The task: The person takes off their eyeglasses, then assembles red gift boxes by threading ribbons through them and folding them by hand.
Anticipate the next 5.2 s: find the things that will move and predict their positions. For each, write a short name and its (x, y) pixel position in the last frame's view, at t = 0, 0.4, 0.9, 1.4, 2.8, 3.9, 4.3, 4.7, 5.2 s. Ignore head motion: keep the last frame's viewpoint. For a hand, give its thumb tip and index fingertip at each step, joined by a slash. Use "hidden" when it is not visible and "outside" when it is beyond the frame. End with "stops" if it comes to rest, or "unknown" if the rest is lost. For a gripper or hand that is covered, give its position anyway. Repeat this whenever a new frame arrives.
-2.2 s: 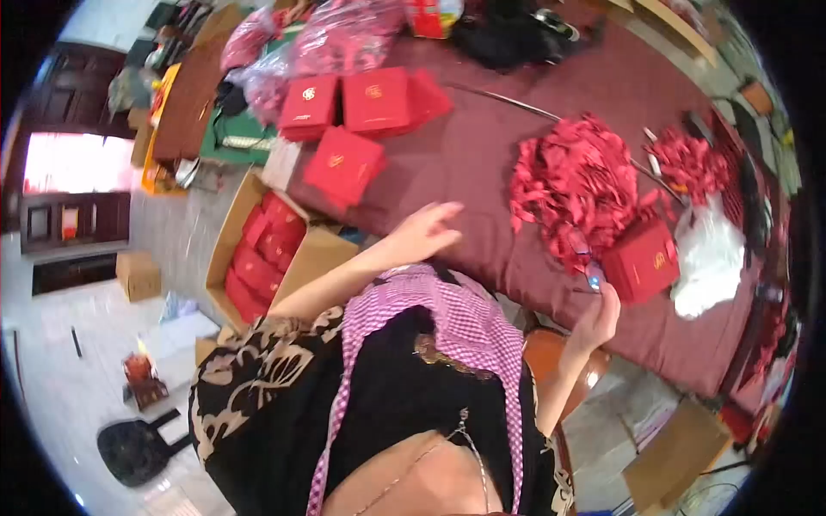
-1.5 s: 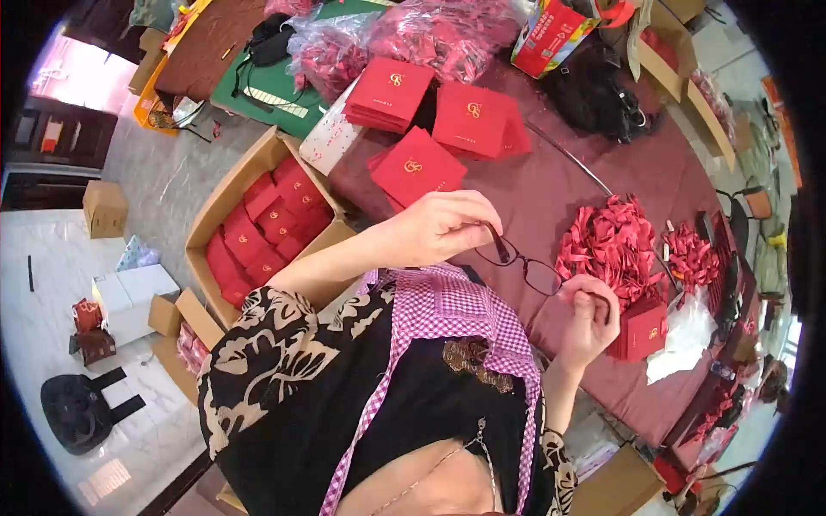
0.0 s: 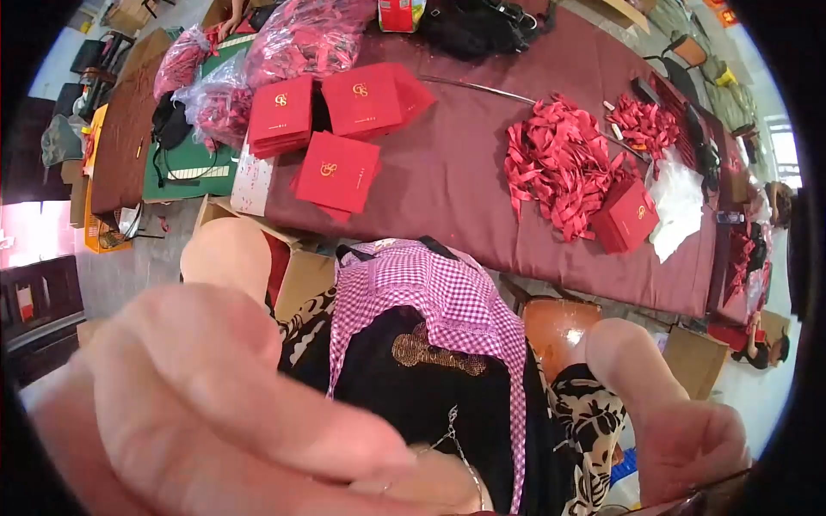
red paper gift bag with gold logo: (337, 172) (337, 172) (337, 172) (345, 170) (409, 164) (408, 172) stops
red satin ribbon: hidden hidden hidden hidden (502, 191) (486, 172) stops
left hand: outside (171, 411)/(157, 355) (280, 135)/(279, 131) (324, 158)/(310, 149) (377, 144)/(380, 129) (392, 151)/(397, 133) (397, 151)/(402, 134) stops

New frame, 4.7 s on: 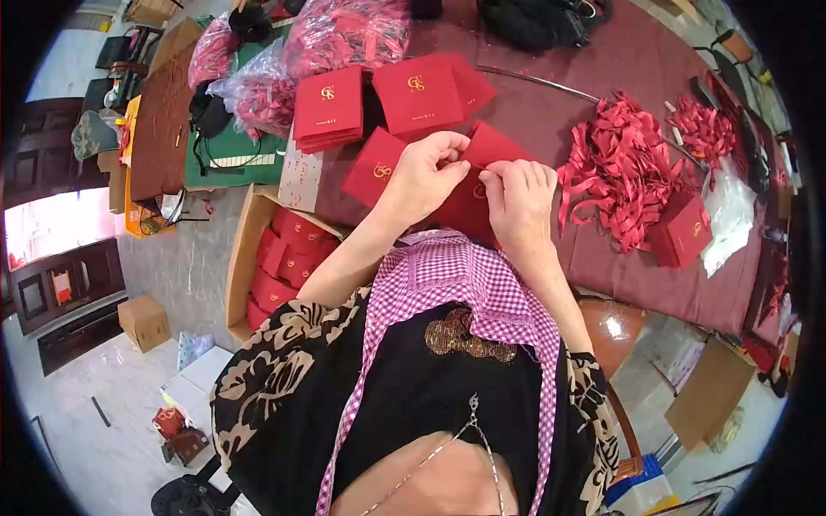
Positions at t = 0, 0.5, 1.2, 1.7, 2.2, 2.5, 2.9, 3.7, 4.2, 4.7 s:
red paper gift bag with gold logo: (475, 188) (478, 189) (481, 185) (498, 177) (508, 186) (496, 212) (488, 209) (491, 169) (468, 157) (505, 173)
red satin ribbon: (561, 206) (563, 207) (560, 207) (506, 223) (510, 204) (506, 217) (476, 155) (500, 140) (519, 164) (554, 154)
left hand: (464, 167)/(469, 147) (469, 170)/(470, 150) (473, 176)/(477, 155) (484, 181)/(493, 167) (488, 184)/(494, 176) (485, 191)/(490, 185) (440, 135)/(446, 131) (453, 168)/(450, 164) (449, 164)/(448, 157) (463, 152)/(466, 152)
right hand: (489, 173)/(495, 172) (492, 168)/(500, 167) (488, 172)/(497, 176) (501, 179)/(506, 182) (529, 182)/(528, 165) (514, 196)/(511, 188) (524, 191)/(521, 184) (537, 184)/(548, 148) (575, 189)/(565, 178) (601, 188)/(595, 176)

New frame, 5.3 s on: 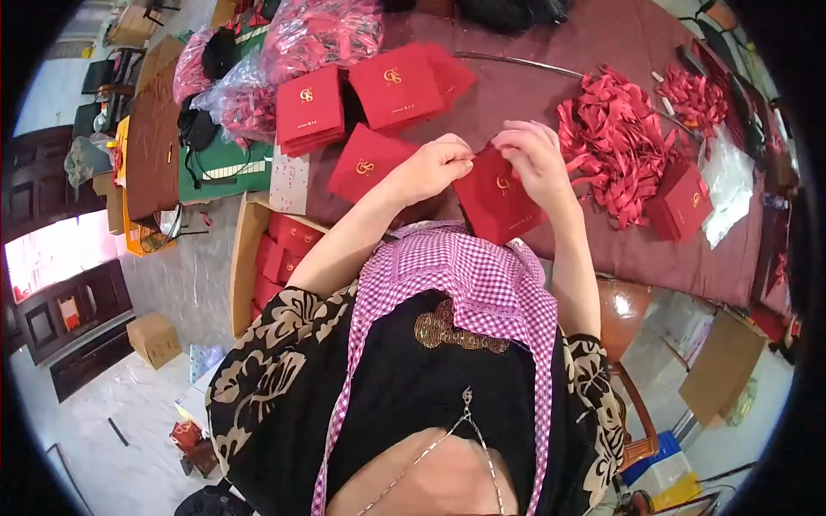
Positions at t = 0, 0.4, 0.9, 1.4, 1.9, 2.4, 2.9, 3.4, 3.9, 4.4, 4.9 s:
red paper gift bag with gold logo: (498, 195) (503, 200) (499, 172) (506, 159) (506, 156) (508, 152) (512, 154) (503, 168) (510, 173) (516, 160) (515, 158)
red satin ribbon: (574, 165) (516, 185) (504, 143) (513, 142) (514, 141) (515, 140) (515, 143) (512, 147) (518, 151) (521, 144) (523, 145)
right hand: (510, 151)/(506, 142) (508, 148)/(504, 140) (514, 180)/(514, 175) (492, 179)/(499, 176) (493, 174)/(499, 176) (490, 178)/(499, 186) (492, 179)/(501, 187) (505, 177)/(507, 179) (519, 194)/(522, 187) (500, 187)/(509, 184) (501, 184)/(509, 182)

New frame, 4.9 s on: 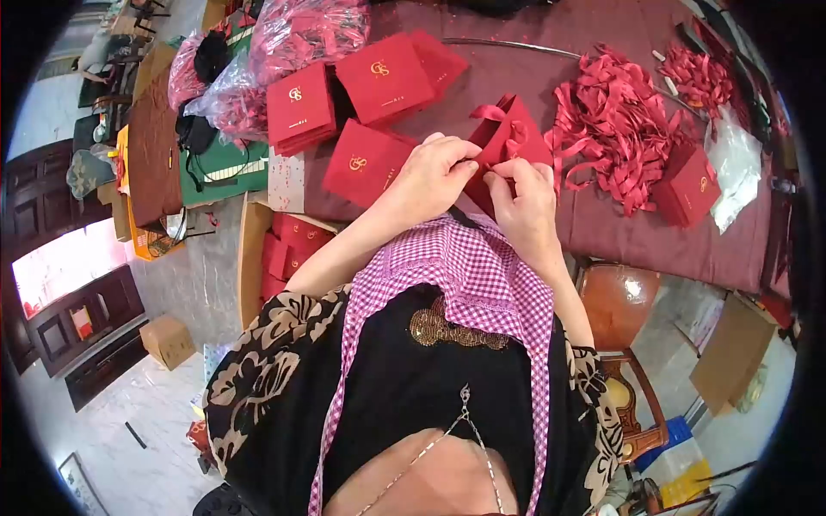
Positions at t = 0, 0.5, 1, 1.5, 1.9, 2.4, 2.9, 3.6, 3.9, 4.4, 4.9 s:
left hand: (473, 168)/(476, 155) (472, 169)/(477, 155) (472, 172)/(479, 157) (462, 153)/(468, 142) (464, 154)/(472, 147) (473, 164)/(478, 155) (476, 170)/(483, 154) (473, 178)/(484, 162) (471, 170)/(477, 154) (476, 180)/(485, 164) (479, 185)/(487, 176)
right hand: (492, 177)/(500, 175) (491, 182)/(499, 179) (487, 178)/(496, 178) (504, 179)/(505, 171) (505, 177)/(510, 175) (499, 177)/(508, 177) (495, 176)/(504, 178) (490, 179)/(495, 183) (489, 179)/(498, 177) (493, 184)/(500, 178) (501, 191)/(505, 186)

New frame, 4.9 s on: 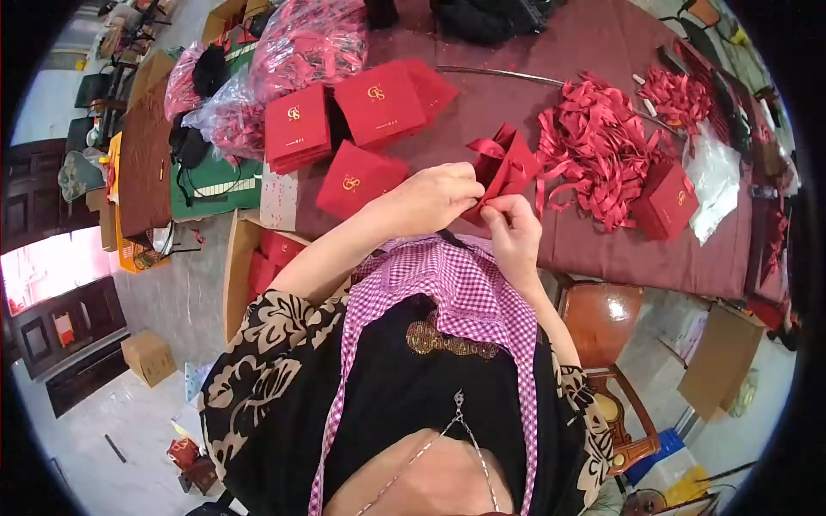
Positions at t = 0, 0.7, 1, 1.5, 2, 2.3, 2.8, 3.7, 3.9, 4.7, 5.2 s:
red paper gift bag with gold logo: (503, 170) (482, 222) (487, 215) (471, 206) (440, 180) (455, 170) (469, 177) (452, 176) (452, 177) (454, 188) (457, 188)
red satin ribbon: (507, 164) (462, 183) (449, 154) (471, 166) (421, 138) (438, 123) (427, 125) (404, 123) (407, 122) (421, 124) (429, 126)
red satin ribbon: hidden hidden hidden hidden hidden hidden hidden (540, 167) (519, 162) (534, 170) (536, 171)
left hand: (469, 202)/(477, 193) (438, 157)/(444, 155) (411, 119)/(418, 115) (456, 173)/(469, 174) (418, 152)/(425, 144) (430, 140)/(440, 140) (440, 157)/(437, 156) (426, 154)/(430, 148) (429, 156)/(428, 147) (443, 166)/(443, 149) (451, 173)/(455, 160)
right hand: (488, 209)/(492, 204) (509, 219)/(506, 218) (510, 200)/(509, 200) (508, 170)/(496, 160) (468, 217)/(469, 174) (474, 219)/(469, 185) (513, 212)/(509, 199) (538, 183)/(538, 179) (512, 167)/(514, 159) (463, 170)/(466, 164) (469, 176)/(473, 169)

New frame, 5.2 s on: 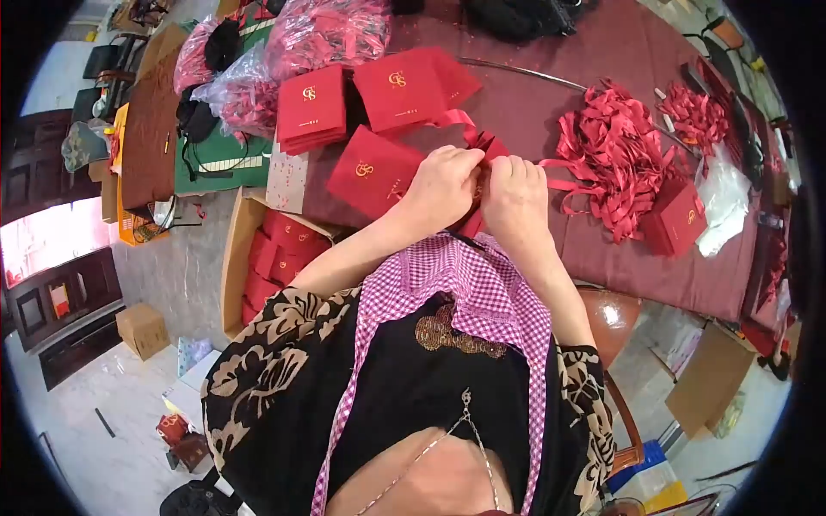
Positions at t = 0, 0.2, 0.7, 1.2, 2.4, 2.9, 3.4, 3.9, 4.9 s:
red paper gift bag with gold logo: (479, 187) (479, 186) (489, 181) (493, 184) (491, 185) (483, 160) (465, 157) (475, 178) (506, 175)
red satin ribbon: (456, 120) (452, 120) (467, 116) (473, 121) (473, 131) (452, 108) (465, 109) hidden hidden
red satin ribbon: (560, 178) (559, 178) (560, 176) (502, 188) (502, 180) (494, 160) (494, 171) (491, 157) (523, 167)
left hand: (474, 172)/(479, 158) (476, 175)/(482, 158) (480, 176)/(491, 161) (479, 179)/(481, 173) (457, 176)/(453, 167) (443, 151)/(441, 150) (444, 155)/(441, 150) (456, 168)/(449, 166) (472, 170)/(484, 164)
right hand: (492, 175)/(497, 169) (493, 171)/(499, 166) (497, 181)/(497, 178) (516, 179)/(514, 153) (518, 151)/(515, 135) (508, 199)/(505, 173) (534, 211)/(527, 198) (576, 198)/(572, 176) (497, 203)/(502, 195)

